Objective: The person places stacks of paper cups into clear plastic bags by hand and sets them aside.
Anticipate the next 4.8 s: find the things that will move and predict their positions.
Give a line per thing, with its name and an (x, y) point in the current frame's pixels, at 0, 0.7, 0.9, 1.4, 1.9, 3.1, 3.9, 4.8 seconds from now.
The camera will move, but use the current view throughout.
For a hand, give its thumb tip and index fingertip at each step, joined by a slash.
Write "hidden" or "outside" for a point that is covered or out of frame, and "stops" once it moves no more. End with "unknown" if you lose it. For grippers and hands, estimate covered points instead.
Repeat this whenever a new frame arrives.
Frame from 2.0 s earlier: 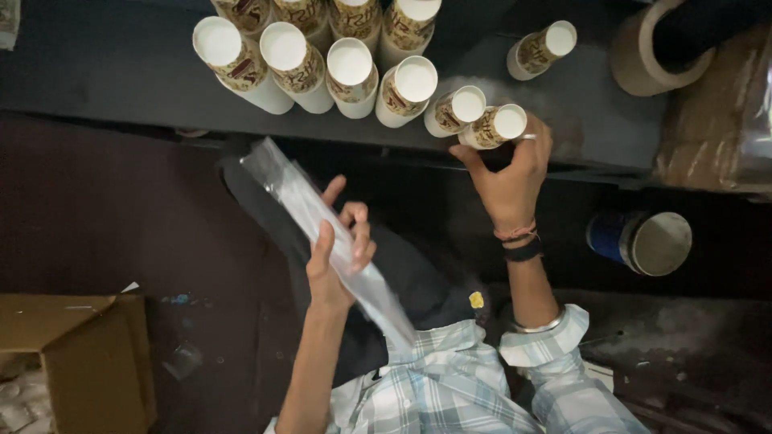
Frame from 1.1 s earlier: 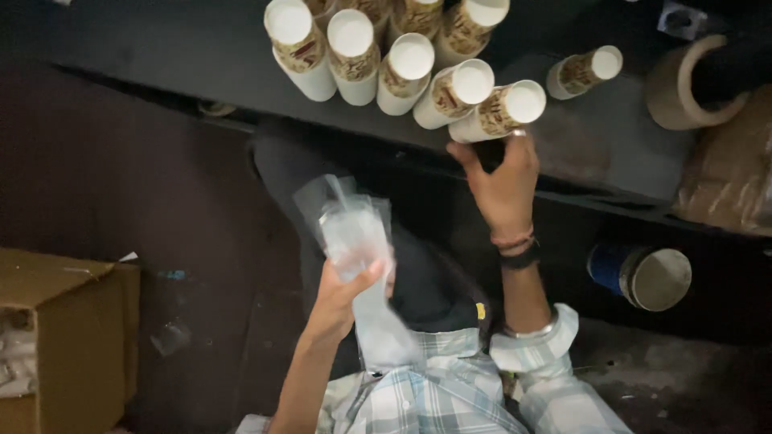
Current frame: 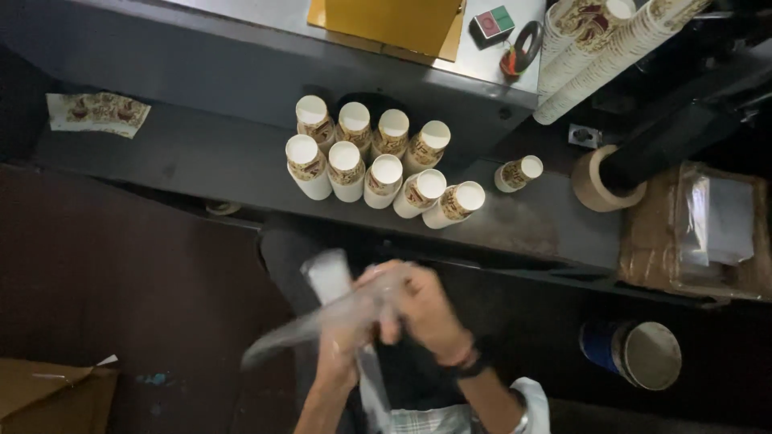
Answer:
bundle of clear plastic bags: (350, 325) (346, 330) (397, 376) (439, 258) (410, 316) hidden (311, 336) (332, 322)
stack of printed paper cups: (455, 204) (455, 204) (455, 204) (455, 204) (386, 295) hidden hidden hidden
clear plastic bag: (320, 319) (312, 344) (373, 405) (455, 205) (384, 300) hidden hidden hidden
clear plastic bag: hidden hidden hidden hidden hidden hidden (351, 320) (340, 373)
left hand: (365, 300)/(369, 298) (368, 327)/(368, 331) (406, 393)/(405, 389) (449, 225)/(450, 221) (407, 273)/(412, 269) unknown
right hand: (386, 287)/(374, 285) (383, 338)/(382, 344) (401, 394)/(382, 380) (476, 176)/(479, 165) (432, 249)/(428, 252) (356, 297)/(345, 285) (362, 306)/(359, 302) (362, 294)/(347, 281)

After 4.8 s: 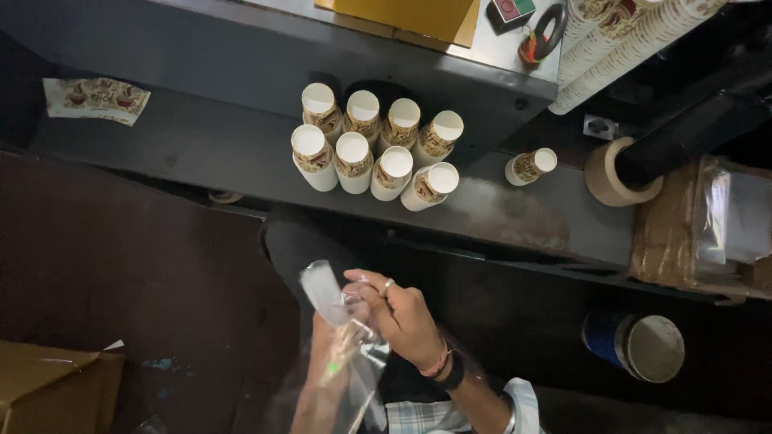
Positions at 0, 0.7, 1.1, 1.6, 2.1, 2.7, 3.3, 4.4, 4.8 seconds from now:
bundle of clear plastic bags: (335, 316) (369, 336) (367, 274) (397, 269) (343, 299) (323, 348) hidden (320, 326) (321, 319)
stack of printed paper cups: (429, 186) (429, 186) (429, 186) (432, 234) (341, 358) (371, 374) hidden hidden hidden
clear plastic bag: (344, 368) (343, 395) (422, 305) (440, 242) (338, 361) (368, 368) hidden hidden hidden
clear plastic bag: hidden hidden hidden hidden hidden hidden hidden (358, 315) (277, 364)
left hand: (362, 311)/(369, 304) (382, 340)/(387, 339) (406, 267)/(406, 275) (396, 223)/(400, 227) (372, 281)/(368, 272) (352, 348)/(348, 343) unknown
right hand: (367, 289)/(351, 275) (380, 346)/(378, 345) (447, 248)/(445, 248) (427, 211)/(435, 198) (420, 320)/(379, 324) (378, 260)/(358, 267) (367, 289)/(356, 274) (381, 293)/(379, 298) (367, 286)/(351, 277)

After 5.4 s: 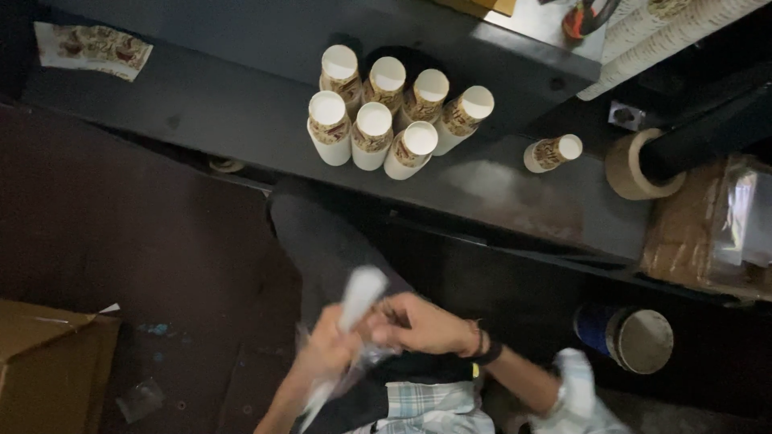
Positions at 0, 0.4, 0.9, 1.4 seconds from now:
bundle of clear plastic bags: (347, 319) (345, 235) (391, 250) (347, 301)
stack of printed paper cups: (411, 149) (411, 149) (416, 217) (367, 385)
clear plastic bag: (344, 362) (418, 297) (417, 226) (371, 371)
left hand: (375, 317)/(376, 328) (390, 233)/(392, 233) (389, 211)/(388, 214) (375, 302)/(372, 301)
right hand: (375, 338)/(373, 335) (432, 198)/(434, 197) (429, 195)/(426, 181) (380, 366)/(371, 372)

